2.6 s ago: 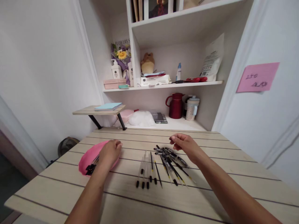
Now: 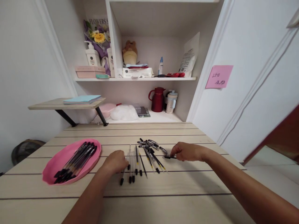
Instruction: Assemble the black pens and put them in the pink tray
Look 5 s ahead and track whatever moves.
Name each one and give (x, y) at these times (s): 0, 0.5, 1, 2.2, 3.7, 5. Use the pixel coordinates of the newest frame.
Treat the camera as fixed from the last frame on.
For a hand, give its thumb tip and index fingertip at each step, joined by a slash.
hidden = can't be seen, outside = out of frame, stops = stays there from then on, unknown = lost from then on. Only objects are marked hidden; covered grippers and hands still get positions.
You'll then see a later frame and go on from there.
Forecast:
clear pen barrel with black end: (123, 174) (124, 173) (121, 173) (138, 163) (143, 159) (146, 166)
black ink refill: (172, 157) (170, 157) (172, 159) (158, 136) (146, 152) (149, 159)
black pen grip section: hidden hidden hidden hidden (160, 143) (153, 147)
left hand: (124, 164)/(123, 169) (125, 163)/(124, 168) (124, 165)/(123, 171) (140, 161)/(140, 160) (146, 160)/(144, 158) (149, 165)/(148, 164)
right hand: (181, 159)/(172, 160) (179, 159)/(168, 158) (179, 158)/(176, 161) (157, 138)/(157, 140) (161, 137)/(161, 141) (154, 146)/(152, 142)

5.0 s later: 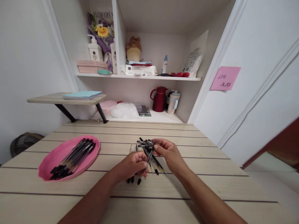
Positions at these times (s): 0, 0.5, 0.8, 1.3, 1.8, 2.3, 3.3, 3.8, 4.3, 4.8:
clear pen barrel with black end: (145, 167) (147, 158) (145, 158) (134, 143) (125, 140) (126, 140) (126, 139) (126, 140) (128, 142) (134, 143)
black pen grip section: (153, 147) (152, 151) (149, 151) (136, 135) (125, 131) (126, 132) (125, 132) (126, 132) (130, 134) (137, 139)
small metal pen tip: hidden hidden hidden hidden hidden hidden hidden hidden (151, 136) (143, 132)
left hand: (148, 166)/(147, 165) (148, 159)/(147, 160) (148, 157)/(147, 158) (136, 145)/(135, 139) (127, 139)/(127, 134) (127, 140)/(128, 134) (128, 141)/(127, 135) (128, 141)/(127, 136) (130, 142)/(131, 138) (135, 146)/(136, 142)
right hand: (154, 146)/(153, 142) (155, 145)/(154, 145) (151, 147)/(152, 151) (149, 138)/(148, 138) (154, 141)/(152, 141) (153, 141)/(151, 141) (156, 145)/(154, 144) (157, 145)/(155, 145) (153, 140)/(151, 139) (143, 132)/(143, 131)

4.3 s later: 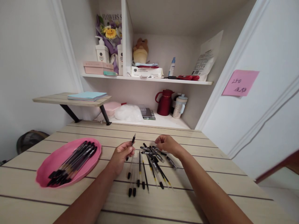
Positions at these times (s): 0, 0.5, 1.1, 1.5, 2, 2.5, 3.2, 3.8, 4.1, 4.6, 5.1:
clear pen barrel with black end: (131, 147) (137, 150) stops
black pen grip section: (133, 139) (141, 146) (141, 147) (140, 147) (141, 147) (141, 147) (141, 148) (141, 146) stops
small metal pen tip: (156, 142) (147, 139) (144, 143) (144, 143) (143, 143) (143, 143) (144, 144) (144, 143) (143, 142) stops
left hand: (133, 149)/(134, 143) (138, 153)/(139, 148) (139, 154)/(141, 151) (139, 154)/(141, 149) (139, 154)/(141, 150) (140, 154)/(141, 149) (140, 155)/(141, 150) (138, 154)/(140, 148) (137, 154)/(138, 149) stops
right hand: (158, 147)/(155, 145) (148, 139)/(148, 137) (144, 144)/(143, 142) (143, 143)/(145, 144) (144, 143)/(144, 142) (143, 146)/(142, 143) (144, 144)/(143, 143) (143, 144)/(144, 145) (154, 141)/(153, 141) (164, 151)/(162, 146) (158, 151)/(156, 147)

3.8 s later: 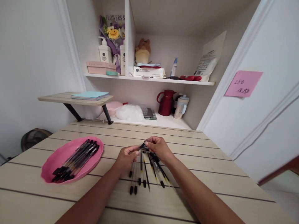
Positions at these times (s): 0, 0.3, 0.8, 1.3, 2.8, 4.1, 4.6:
clear pen barrel with black end: (139, 149) (138, 149) (137, 149) (138, 149) (140, 151) (84, 145) (75, 157)
clear and black pen cap: hidden hidden hidden (158, 147) (148, 142) (89, 139) (85, 145)
left hand: (140, 153)/(141, 148) (139, 153)/(140, 148) (138, 151)/(139, 147) (138, 151)/(140, 148) (140, 154)/(141, 150) (82, 150)/(84, 152) (123, 157)/(124, 157)
right hand: (145, 143)/(146, 144) (155, 140)/(154, 141) (166, 151)/(163, 145) (159, 151)/(157, 146) (145, 143)/(145, 142) (156, 132)/(154, 133) (153, 137)/(153, 139)

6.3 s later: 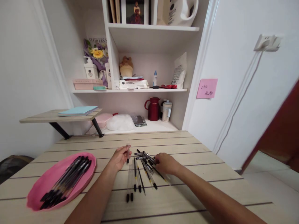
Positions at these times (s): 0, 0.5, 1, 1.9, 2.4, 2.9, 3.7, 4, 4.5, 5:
clear pen barrel with black end: (128, 153) (131, 152) (135, 149) (133, 152) (132, 151) (133, 151) (135, 152) (135, 153) (134, 152) (130, 150)
black ink refill: (159, 172) (151, 132) (150, 132) (138, 144) (134, 144) (137, 145) (139, 148) hidden hidden hidden
black pen grip section: hidden hidden hidden hidden hidden (148, 145) (143, 142) (140, 147) (138, 145) (132, 140)
left hand: (130, 148)/(130, 147) (135, 151)/(135, 148) (136, 152)/(136, 150) (136, 152)/(136, 149) (133, 151)/(134, 148) (135, 152)/(136, 149) (137, 154)/(138, 150) (137, 154)/(138, 150) (136, 152)/(138, 147) (132, 148)/(133, 145)
right hand: (159, 167)/(158, 167) (150, 132)/(151, 134) (149, 132)/(150, 134) (145, 137)/(144, 138) (155, 154)/(152, 154) (149, 146)/(146, 145) (143, 141)/(143, 139) (141, 144)/(140, 144) (142, 146)/(141, 144) (150, 151)/(150, 153)

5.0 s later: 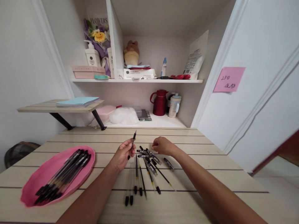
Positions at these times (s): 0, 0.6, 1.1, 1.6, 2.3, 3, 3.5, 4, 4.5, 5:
black pen grip section: (135, 136) (135, 137) (132, 137) (130, 138) (134, 141) (135, 142) stops
small metal pen tip: hidden hidden hidden hidden hidden (141, 141) (140, 134) (139, 138) stops
left hand: (133, 145)/(135, 141) (134, 147)/(134, 141) (132, 147)/(133, 142) (130, 143)/(132, 141) (133, 145)/(134, 145) (133, 146)/(135, 146) stops
right hand: (154, 149)/(153, 151) (160, 164)/(155, 156) (160, 156)/(157, 156) (154, 154)/(150, 154) (150, 159)/(148, 159) (142, 143)/(141, 142) (141, 134)/(142, 133) (138, 138)/(139, 138) (139, 139)/(139, 141) (138, 139)/(138, 138)

